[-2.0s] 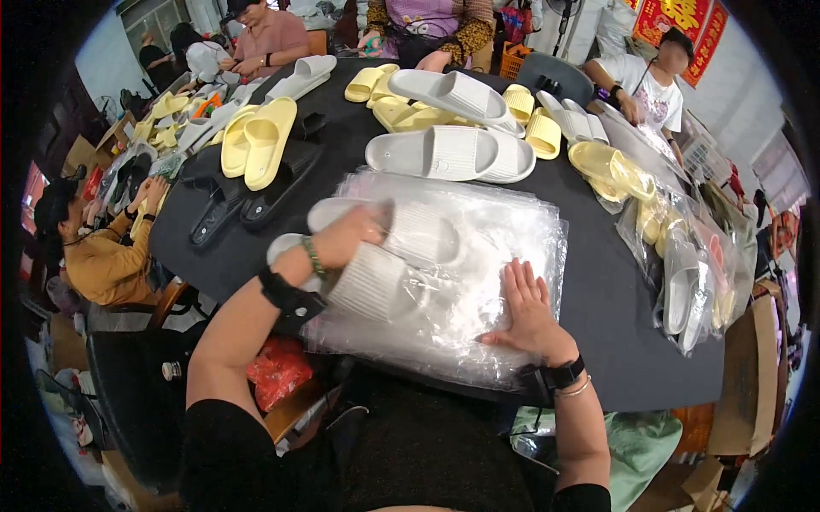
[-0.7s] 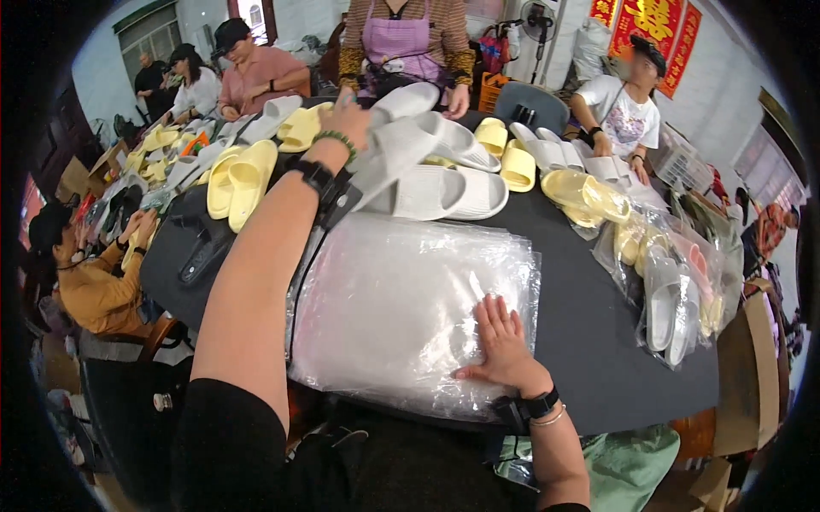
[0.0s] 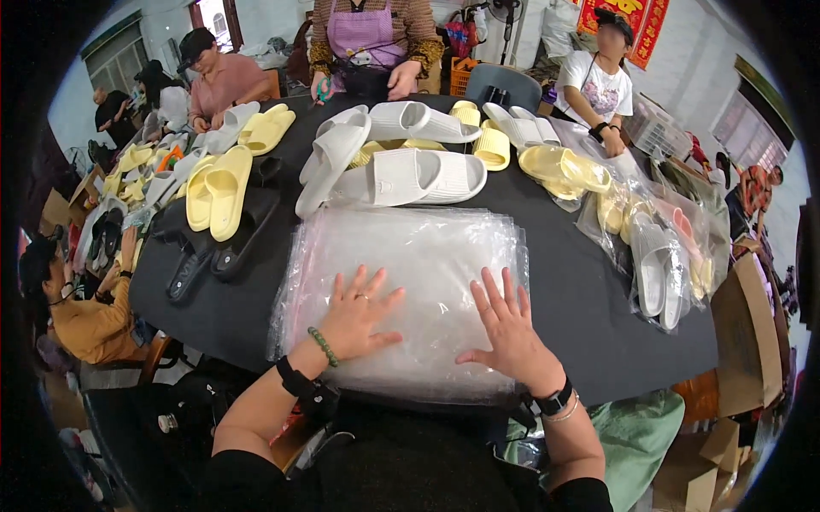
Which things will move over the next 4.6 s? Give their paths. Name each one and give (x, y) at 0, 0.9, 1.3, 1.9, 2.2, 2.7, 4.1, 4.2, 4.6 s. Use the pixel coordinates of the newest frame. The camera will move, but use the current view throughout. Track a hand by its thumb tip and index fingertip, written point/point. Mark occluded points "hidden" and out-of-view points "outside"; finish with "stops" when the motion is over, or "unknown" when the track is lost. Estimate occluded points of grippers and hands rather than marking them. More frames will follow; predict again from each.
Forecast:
pair of light gray slippers: (657, 270) (657, 270) (657, 270) (657, 270) (661, 269) (656, 263) (393, 296) stops
clear plastic bag: (657, 273) (657, 273) (657, 273) (657, 273) (661, 272) (656, 263) (394, 291) stops
left hand: (400, 340)/(400, 293) (395, 401)/(412, 349) (379, 399)/(389, 342) (418, 373)/(423, 332) (419, 375)/(424, 335) (425, 374)/(429, 333) (434, 373)/(434, 341) (435, 379)/(442, 352) (429, 378)/(427, 347)
right hand: (460, 365)/(477, 284) (450, 392)/(458, 341) (445, 390)/(452, 339) (641, 300)/(680, 282) (656, 298)/(676, 287) (675, 264)/(674, 267) (471, 336)/(466, 280) (471, 362)/(474, 298) (458, 378)/(477, 319)

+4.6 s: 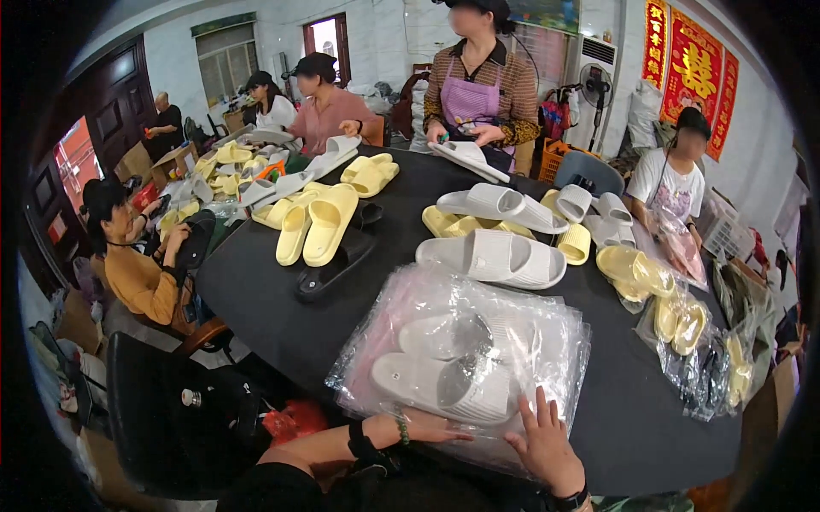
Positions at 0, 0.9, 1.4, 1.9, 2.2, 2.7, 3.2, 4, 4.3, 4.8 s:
pair of light gray slippers: (451, 362) (451, 362) (451, 362) (451, 362) (451, 362) (451, 362) (461, 364) (337, 270) (447, 300) (456, 344)
clear plastic bag: (461, 358) (470, 365) (477, 365) (472, 362) (469, 359) (464, 359) (471, 365) (465, 364) (476, 370) (476, 370)
left hand: (469, 442)/(474, 414) (384, 357)/(386, 348) (439, 270)/(447, 296) (429, 260)/(436, 269) (442, 261)/(446, 278) (410, 291)/(423, 296) (441, 365)/(473, 340) (319, 268)/(324, 256) (442, 311)/(439, 304) (444, 349)/(446, 344)
right hand: (497, 447)/(528, 399) (490, 448)/(525, 395) (558, 397)/(579, 365) (533, 423)/(554, 390) (563, 364)/(580, 344) (536, 396)/(575, 336) (507, 455)/(546, 375) (503, 448)/(537, 371) (486, 446)/(522, 388) (499, 444)/(528, 389)

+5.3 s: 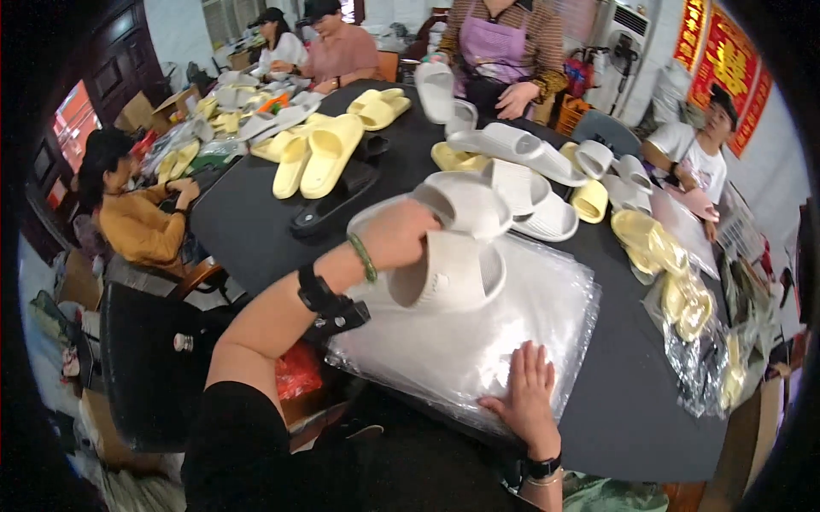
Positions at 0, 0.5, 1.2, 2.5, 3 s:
pair of light gray slippers: (442, 241) (388, 121) (368, 160) stops
green woven sack: (609, 495) (609, 495) (609, 495) outside outside
left hand: (429, 242)/(426, 240) (375, 121)/(371, 118) (454, 343)/(468, 299) (447, 355)/(465, 314) unknown
right hand: (483, 403)/(525, 350) (479, 403)/(522, 352) (485, 401)/(523, 351) (539, 502)/(538, 501) outside

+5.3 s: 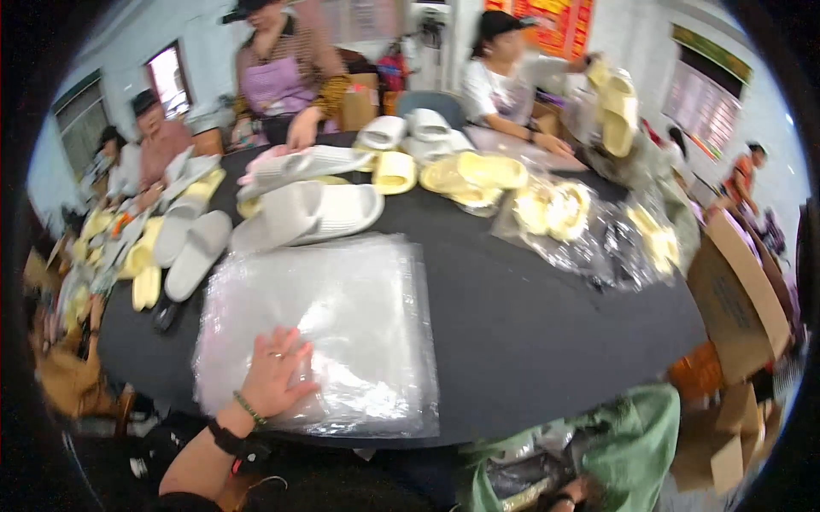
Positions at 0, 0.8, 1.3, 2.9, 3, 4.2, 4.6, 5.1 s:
green woven sack: (589, 454) (589, 454) (589, 454) (589, 454) (589, 454) (589, 454) (571, 471) (562, 469)
bunch of bagged black and white slippers: (532, 471) (544, 457) (622, 454) (501, 213) (508, 221) (496, 287) stops
left hand: (304, 392)/(290, 352) (318, 388)/(305, 350) (313, 384)/(306, 344) (320, 384)/(309, 345) (320, 384)/(309, 345) (313, 384)/(303, 344) (306, 372)/(303, 335) (295, 366)/(295, 331)
right hand: (549, 469)/(561, 466) (579, 432)/(590, 418) (622, 497)/(633, 477) (552, 238)/(553, 243) (566, 254)/(567, 260) (528, 280)/(520, 273) (548, 431)/(541, 432) outside

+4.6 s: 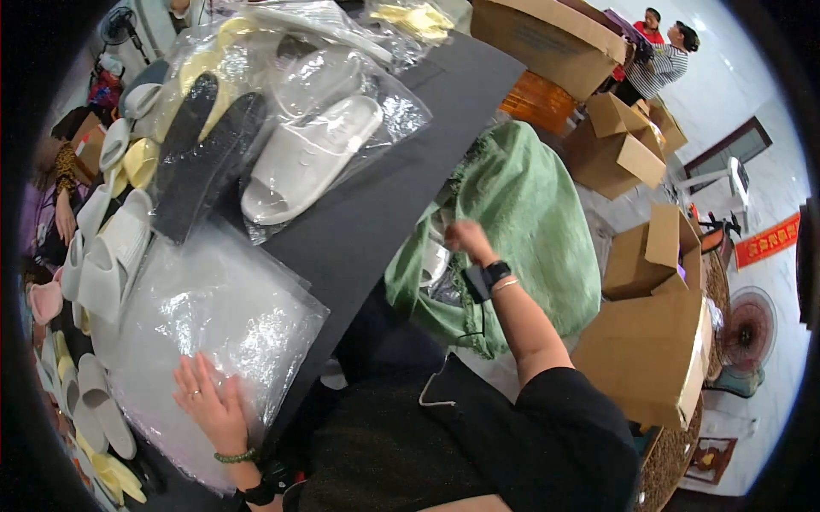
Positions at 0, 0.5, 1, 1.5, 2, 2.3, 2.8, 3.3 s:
green woven sack: (502, 241) (496, 245) (485, 246) stops
bunch of bagged black and yellow slippers: (448, 284) (448, 284) (448, 284) (465, 269) (480, 277) (530, 245) (461, 18) (155, 198)
left hand: (231, 379)/(198, 356) (222, 385)/(192, 361) (215, 391)/(187, 366) (217, 389)/(191, 363) (220, 393)/(190, 369) (226, 387)/(194, 363) (238, 376)/(201, 358) (245, 375)/(208, 358)
right hand: (450, 225)/(446, 232) (572, 287)/(594, 286) (482, 284)/(503, 291) (452, 279)/(467, 282) (489, 284)/(494, 292) (561, 260)/(557, 260) (563, 72)/(534, 59) (222, 154)/(228, 151)

